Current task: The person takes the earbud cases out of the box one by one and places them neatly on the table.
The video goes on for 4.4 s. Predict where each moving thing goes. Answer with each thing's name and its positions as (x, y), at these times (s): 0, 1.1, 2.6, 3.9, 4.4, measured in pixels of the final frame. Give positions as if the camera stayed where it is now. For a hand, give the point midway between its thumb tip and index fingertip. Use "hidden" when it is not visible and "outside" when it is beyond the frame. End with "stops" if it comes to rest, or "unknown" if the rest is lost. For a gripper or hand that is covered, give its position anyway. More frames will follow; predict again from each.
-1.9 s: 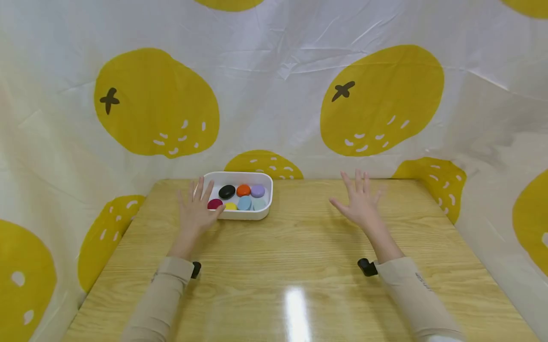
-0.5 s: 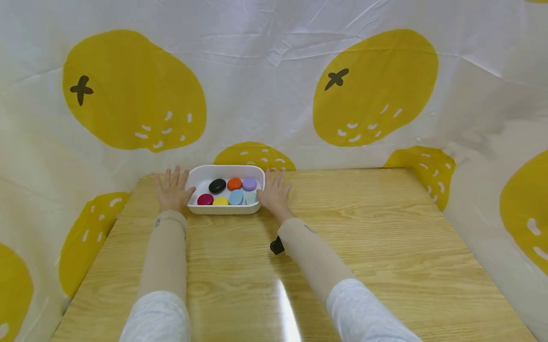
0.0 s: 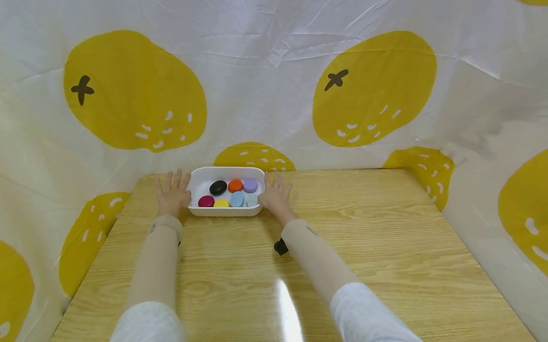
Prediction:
white plastic box: (226, 191) (245, 223) (255, 248) stops
lavender earbud case: (250, 185) (269, 214) (280, 235) (279, 231) hidden
orange earbud case: (235, 185) (253, 214) (262, 235) stops
light blue earbud case: (237, 199) (256, 233) (267, 258) stops
pale mint earbud case: (251, 200) (274, 235) (287, 263) stops
yellow earbud case: (221, 203) (239, 239) (248, 267) stops
magenta earbud case: (206, 201) (222, 237) (229, 261) stops
black earbud case: (218, 187) (234, 217) (242, 238) stops
left hand: (186, 183) (197, 216) (204, 241) stops
right hand: (264, 185) (287, 214) unknown

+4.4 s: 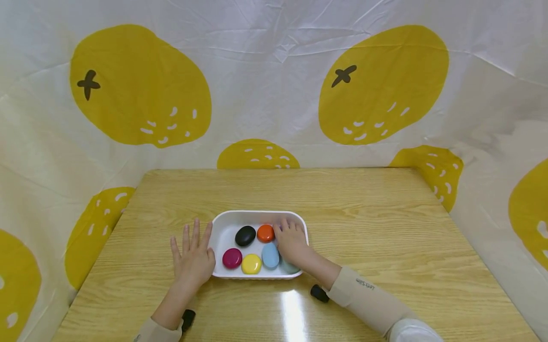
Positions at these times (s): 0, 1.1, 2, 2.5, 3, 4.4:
orange earbud case: (265, 233) (265, 233) (265, 233) (265, 233) (264, 234) (273, 224)
right hand: (275, 236) (313, 215) (315, 216) (284, 213) (260, 238) (267, 233)

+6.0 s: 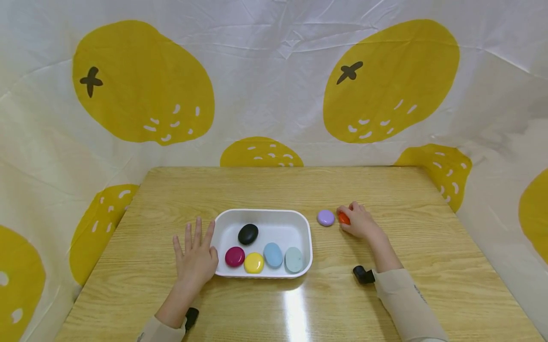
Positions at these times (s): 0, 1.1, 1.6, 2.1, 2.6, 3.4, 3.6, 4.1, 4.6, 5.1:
light blue earbud case: (273, 255) (273, 255) (274, 256) (273, 257) (280, 248) (361, 214) (365, 217) stops
right hand: (340, 219) (282, 236) (269, 261) (265, 266) (271, 252) (355, 215) (361, 219) (363, 220) (362, 218) (323, 217)

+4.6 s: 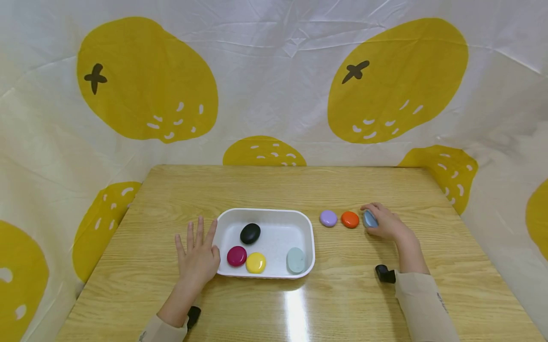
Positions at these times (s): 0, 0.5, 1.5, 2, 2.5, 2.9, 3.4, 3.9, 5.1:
pale mint earbud case: (295, 260) (295, 260) (293, 261) (293, 259) (295, 246) (330, 220) (379, 218) (390, 221) (390, 219)
right hand: (366, 219) (326, 218) (285, 265) (289, 265) (293, 250) (327, 225) (376, 222) (389, 224) (335, 209)

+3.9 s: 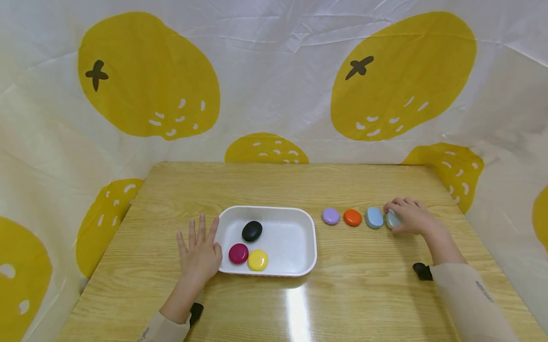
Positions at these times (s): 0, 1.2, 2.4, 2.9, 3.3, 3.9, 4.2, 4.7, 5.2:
yellow earbud case: (258, 260) (258, 260) (257, 262) (258, 255) (292, 227) (338, 236) (336, 241) stops
right hand: (392, 223) (337, 207) (252, 268) (255, 259) (287, 232) (332, 237) (331, 243) (329, 244) (300, 227)

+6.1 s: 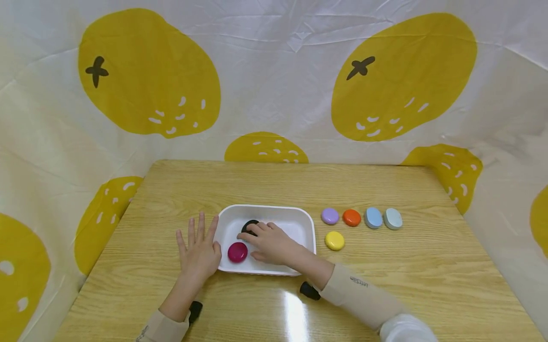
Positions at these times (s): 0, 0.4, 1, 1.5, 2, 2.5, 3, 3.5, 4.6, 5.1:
magenta earbud case: (237, 252) (237, 254) (241, 256) (259, 246) (321, 225) (356, 234) (356, 240) stops
right hand: (243, 248) (235, 255) (235, 261) (254, 250) (316, 228) (352, 235) (353, 241) (342, 227) (247, 236) (243, 243)

